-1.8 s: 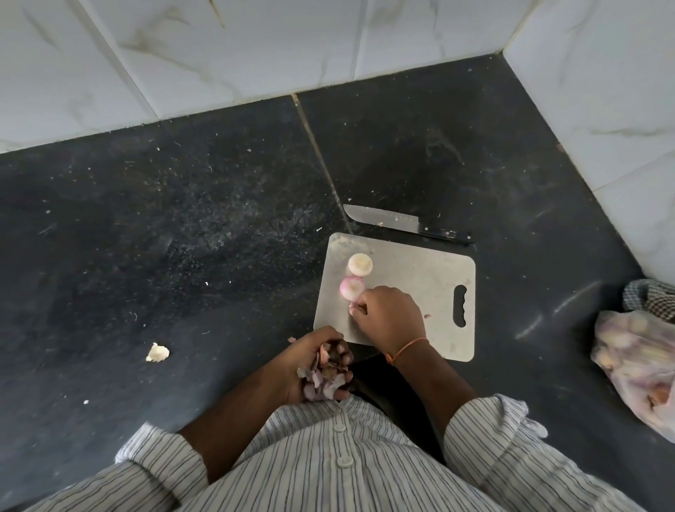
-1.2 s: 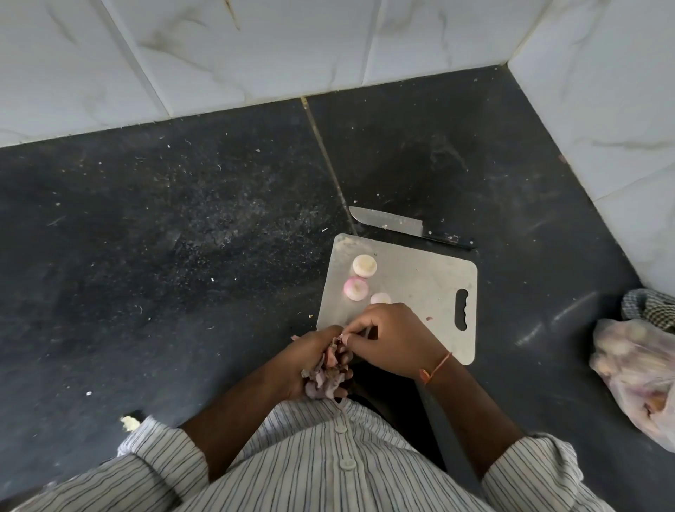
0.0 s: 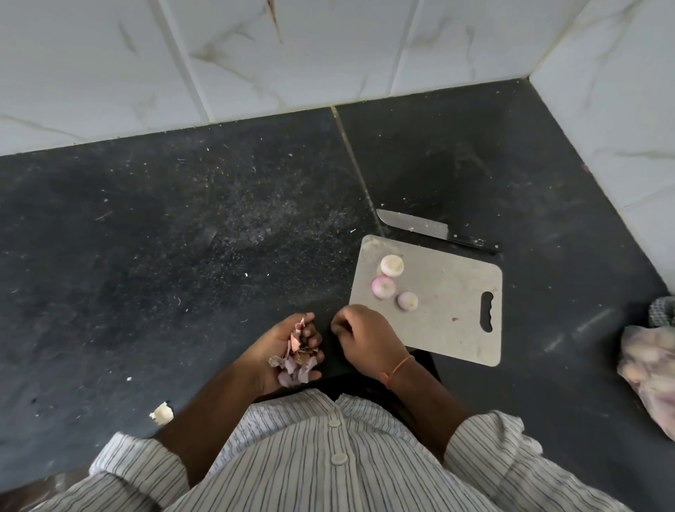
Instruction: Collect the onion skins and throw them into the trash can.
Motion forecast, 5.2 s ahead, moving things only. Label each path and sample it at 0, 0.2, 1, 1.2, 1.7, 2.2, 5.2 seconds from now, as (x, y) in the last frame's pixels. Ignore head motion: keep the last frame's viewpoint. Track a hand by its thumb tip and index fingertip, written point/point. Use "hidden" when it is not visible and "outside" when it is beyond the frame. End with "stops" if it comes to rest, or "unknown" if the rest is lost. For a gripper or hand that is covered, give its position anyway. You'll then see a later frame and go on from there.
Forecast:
bunch of onion skins: (295, 357) (327, 363) (397, 363) (402, 359) (401, 354) (403, 348) hidden
left hand: (316, 316)/(306, 338) (348, 323)/(360, 345) (432, 323)/(433, 345) (431, 319)/(416, 341) (427, 315)/(415, 335) (429, 308)/(418, 330) unknown
right hand: (339, 327)/(337, 327) (345, 329)/(343, 328) (427, 343)/(414, 327) (464, 326)/(459, 321) (464, 316)/(457, 318) (467, 317)/(469, 317) (159, 475)/(135, 459)

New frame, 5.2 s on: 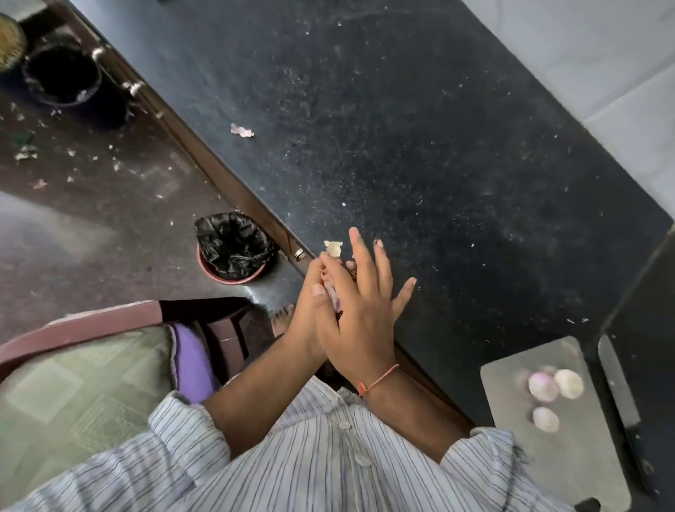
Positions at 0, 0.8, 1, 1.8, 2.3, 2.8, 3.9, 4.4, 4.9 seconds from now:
bunch of onion skins: hidden (291, 274) (276, 263) (218, 235) (208, 258) (229, 249) hidden (240, 255) (240, 255)
cream onion skin piece: (333, 248) (329, 247) (307, 234) hidden hidden hidden hidden hidden hidden
pale pink onion skin strip: (243, 131) (243, 131) (243, 131) (221, 153) hidden hidden hidden hidden hidden
right hand: (323, 287)/(321, 259) (328, 249)/(330, 239) (309, 233)/(310, 234) (226, 151)/(225, 146) (203, 241)/(190, 233) (233, 248)/(227, 246) (211, 217)/(209, 223) unknown

